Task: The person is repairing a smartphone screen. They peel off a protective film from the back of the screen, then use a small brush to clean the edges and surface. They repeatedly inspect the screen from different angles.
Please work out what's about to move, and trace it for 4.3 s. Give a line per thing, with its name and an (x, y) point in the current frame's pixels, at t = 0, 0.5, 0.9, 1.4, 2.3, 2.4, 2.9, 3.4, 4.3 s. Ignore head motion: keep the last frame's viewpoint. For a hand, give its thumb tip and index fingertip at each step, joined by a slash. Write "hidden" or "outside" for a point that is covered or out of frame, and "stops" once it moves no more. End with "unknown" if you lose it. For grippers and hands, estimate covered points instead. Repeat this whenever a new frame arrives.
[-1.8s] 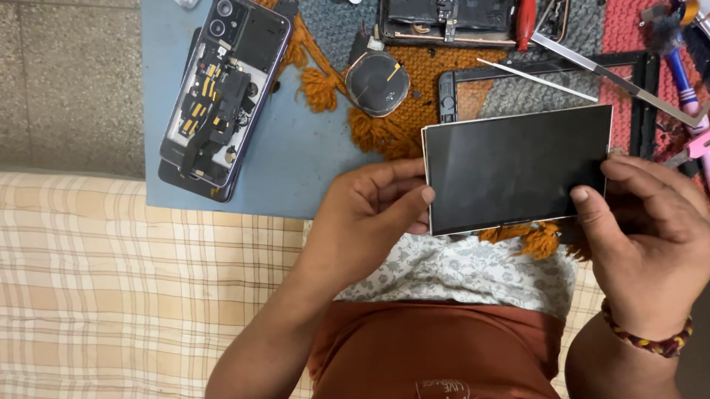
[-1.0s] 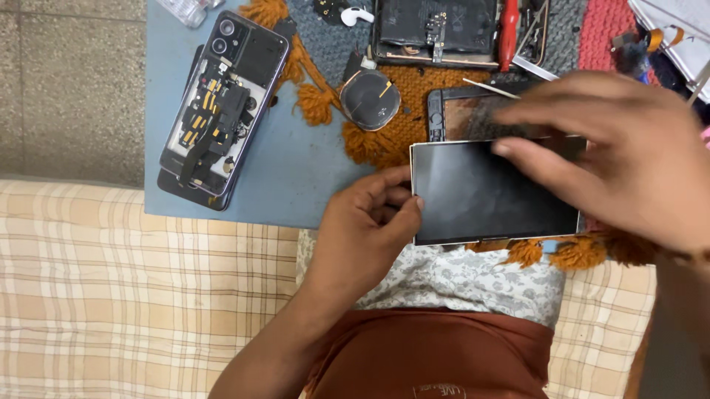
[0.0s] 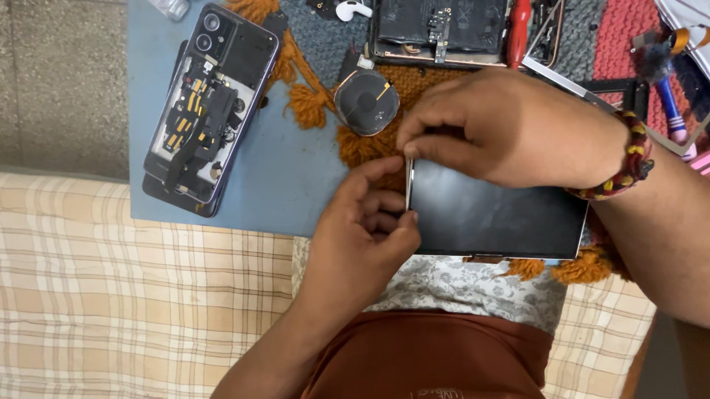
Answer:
left hand: (416, 221)/(400, 165) (418, 217)/(406, 168) (414, 210)/(410, 167) (410, 195)/(423, 183) (407, 190)/(417, 181) (402, 191)/(419, 181) (405, 199)/(421, 179) (407, 220)/(422, 177) (405, 235)/(408, 208)
right hand: (416, 153)/(410, 141) (444, 157)/(428, 141) (451, 157)/(433, 146) (446, 175)/(432, 167) stops

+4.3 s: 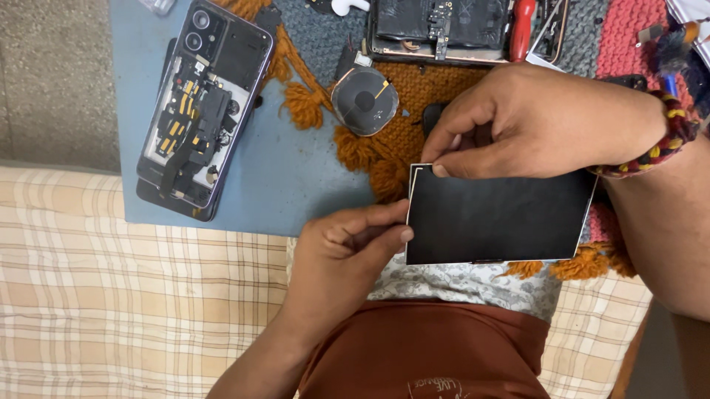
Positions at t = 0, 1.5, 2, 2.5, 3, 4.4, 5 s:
left hand: (404, 235)/(407, 207) (407, 228)/(407, 220) (409, 224)/(406, 207) (407, 202)/(412, 208) (411, 192)/(414, 204) stops
right hand: (446, 173)/(431, 165) (438, 173)/(427, 160) (440, 174)/(425, 161) (443, 174)/(423, 165) (440, 177)/(424, 169) (437, 169)/(433, 172) (429, 164)/(419, 160)

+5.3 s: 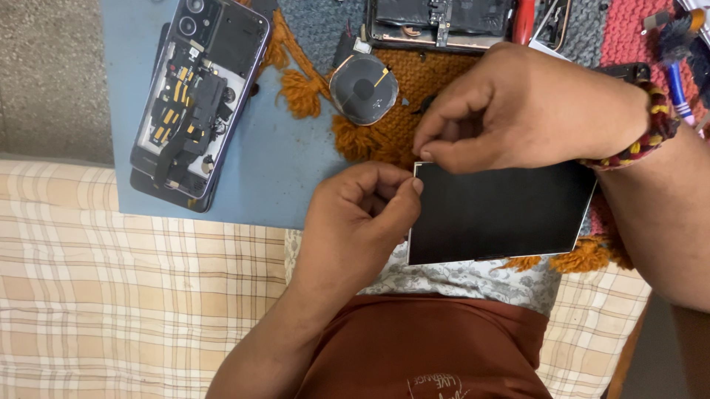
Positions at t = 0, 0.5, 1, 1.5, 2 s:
right hand: (432, 159)/(423, 149) (439, 163)/(427, 151) (438, 167)/(429, 158) (445, 166)/(451, 164) (443, 164)/(450, 163)

